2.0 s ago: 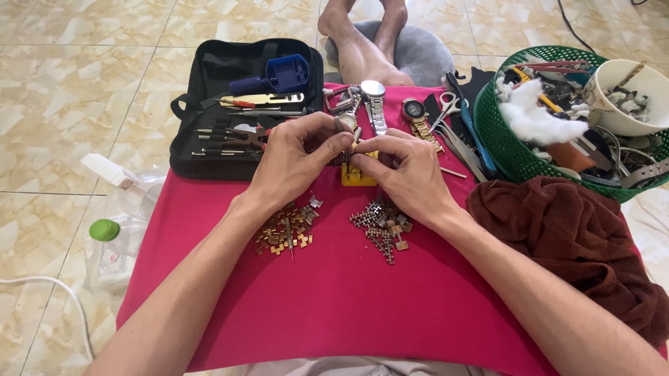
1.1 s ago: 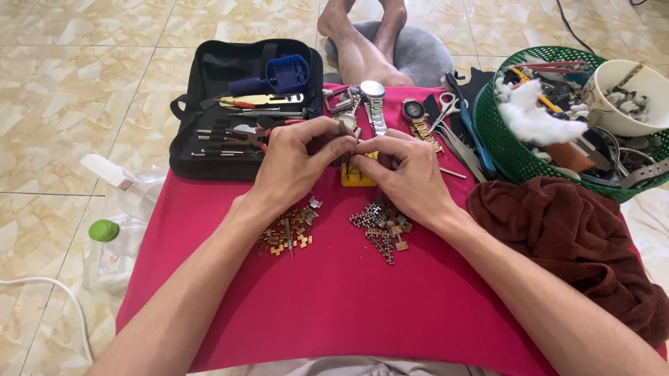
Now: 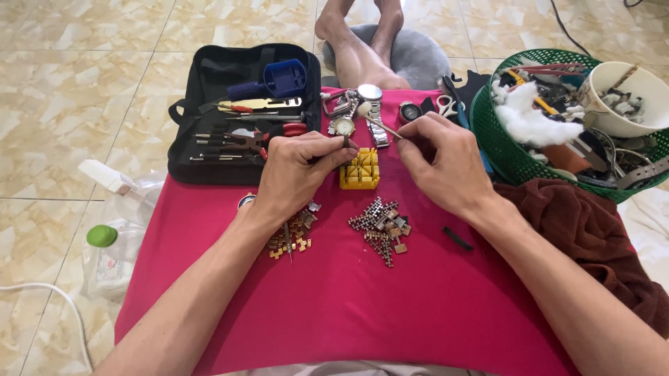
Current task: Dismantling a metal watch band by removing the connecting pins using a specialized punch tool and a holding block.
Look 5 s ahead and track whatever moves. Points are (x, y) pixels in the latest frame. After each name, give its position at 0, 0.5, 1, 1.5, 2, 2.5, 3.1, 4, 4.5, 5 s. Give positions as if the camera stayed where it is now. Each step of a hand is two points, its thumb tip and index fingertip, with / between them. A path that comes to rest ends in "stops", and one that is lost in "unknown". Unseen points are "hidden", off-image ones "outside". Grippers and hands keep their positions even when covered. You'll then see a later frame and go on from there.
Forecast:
small watchmaker's hammer: (386, 128) (388, 127) (388, 114) (392, 113) (386, 131) (383, 130) (360, 134) stops
thin metal pin punch: (346, 142) (348, 143) (346, 145) (347, 146) (349, 149) (339, 136) (325, 116) (315, 106) (321, 112) (321, 108)
metal watch band section: (347, 162) hidden hidden hidden hidden (341, 155) (340, 151) (335, 147) (338, 151) (332, 154)
left hand: (351, 152)/(356, 139) (354, 154)/(355, 143) (353, 156)/(354, 146) (351, 158)/(353, 147) (351, 163)/(354, 152) (348, 152)/(349, 143) (339, 130)/(342, 124) (333, 119)/(338, 113) (335, 124)/(340, 120) (333, 117)/(341, 117)
right hand: (401, 141)/(398, 133) (414, 136)/(402, 128) (417, 125)/(399, 120) (419, 126)/(401, 118) (413, 137)/(399, 132) (410, 141)/(401, 133) (347, 163)/(349, 159) (364, 199)/(374, 205) (367, 169)/(367, 163) (373, 188)/(382, 200)

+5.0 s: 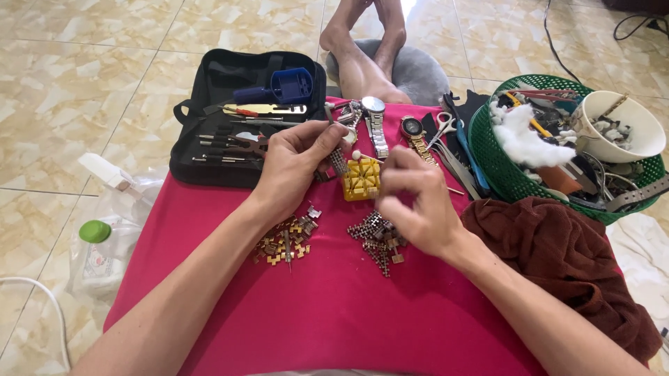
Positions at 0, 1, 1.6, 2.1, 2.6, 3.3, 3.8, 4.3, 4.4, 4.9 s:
thin metal pin punch: (329, 116) (344, 130) (340, 128) (338, 129) (332, 124) (334, 123) (344, 128) stops
metal watch band section: (338, 162) (348, 166) (350, 160) (350, 158) (349, 158) (350, 161) stops
left hand: (340, 126)/(348, 126) (353, 143)/(355, 138) (351, 137)/(354, 131) (350, 138)/(353, 132) (345, 137)/(349, 133) (348, 136)/(352, 134) stops
right hand: (377, 197)/(385, 209) (357, 174)/(357, 165) (356, 173)/(361, 154) (357, 166)/(359, 160) (356, 166)/(357, 158) (362, 166)/(361, 157) stops

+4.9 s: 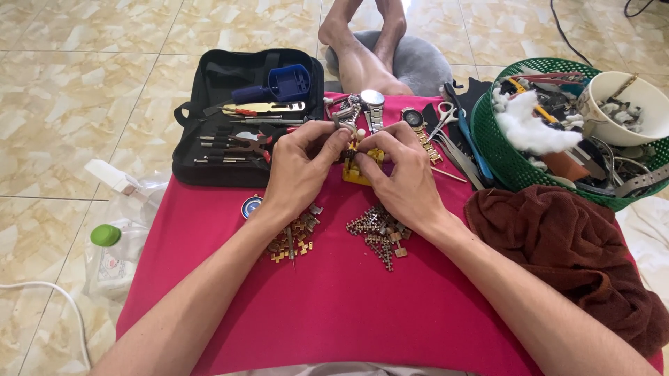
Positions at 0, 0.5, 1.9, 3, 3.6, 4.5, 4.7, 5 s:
small watchmaker's hammer: (362, 134) (362, 134) (362, 134) (387, 129) (394, 114) (390, 113) (392, 113) (400, 110)
thin metal pin punch: (338, 124) (336, 123) (339, 123) (352, 133) stops
left hand: (344, 131)/(348, 132) (349, 133)/(353, 123) (345, 135)/(355, 123) (355, 143)/(363, 135) (351, 144)/(361, 135) (352, 147)/(361, 137) stops
right hand: (360, 158)/(359, 152) (360, 155)/(359, 150) (360, 155)/(359, 149) (414, 148)/(405, 143) (428, 136)/(415, 126) (426, 140)/(412, 137) (429, 138)/(415, 134) (433, 137)/(420, 129)

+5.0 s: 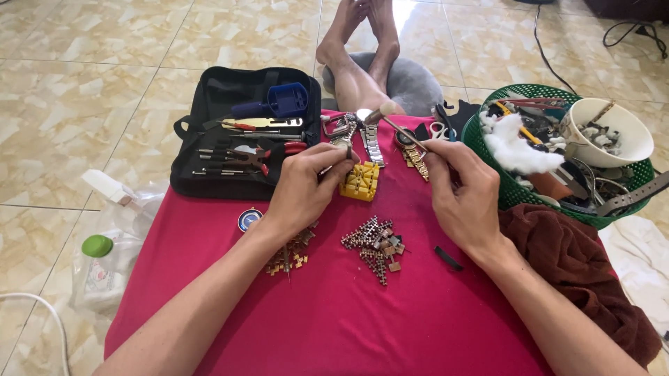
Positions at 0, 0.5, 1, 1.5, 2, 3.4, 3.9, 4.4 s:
small watchmaker's hammer: (400, 129) (380, 164) (369, 159) (369, 159) (369, 159) (369, 159) (369, 159) (406, 125)
yellow band holding block: (361, 182) (361, 182) (361, 182) (361, 182) (361, 182) (361, 182) (365, 176) (388, 146)
thin metal pin punch: (349, 151) (326, 132) (316, 123) (331, 132) (320, 125) (323, 171) (337, 187) (337, 187)
metal watch band section: hidden (343, 153) (340, 151) (347, 165) (335, 154) (389, 155) (347, 145) (339, 139)
left hand: (352, 164)/(359, 155) (339, 144)/(345, 134) (327, 134)/(335, 127) (345, 148)/(344, 144) (332, 134)/(337, 137) (350, 171)/(353, 159) (336, 146)/(340, 132) (323, 137)/(335, 127)
right hand: (430, 154)/(417, 146) (400, 170)/(395, 156) (358, 177)/(363, 177) (356, 177)/(361, 170) (371, 207)/(378, 205) (389, 169)/(385, 158) (367, 183)/(383, 138) (381, 165)/(396, 127)

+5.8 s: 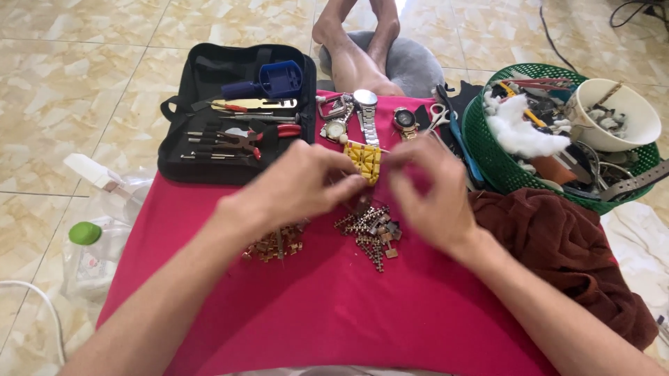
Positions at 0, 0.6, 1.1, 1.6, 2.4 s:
pile of dark metal band links: (370, 230) (375, 234) (380, 247) (398, 247) (413, 253)
left hand: (351, 182)/(358, 186) (359, 152)/(352, 159) (344, 142)/(342, 155) (343, 139)/(344, 142) (370, 174)/(365, 130)
right hand: (393, 167)/(381, 166) (350, 237)/(344, 226) (349, 246)/(351, 241) (363, 249)/(365, 231) (377, 258)/(393, 244)

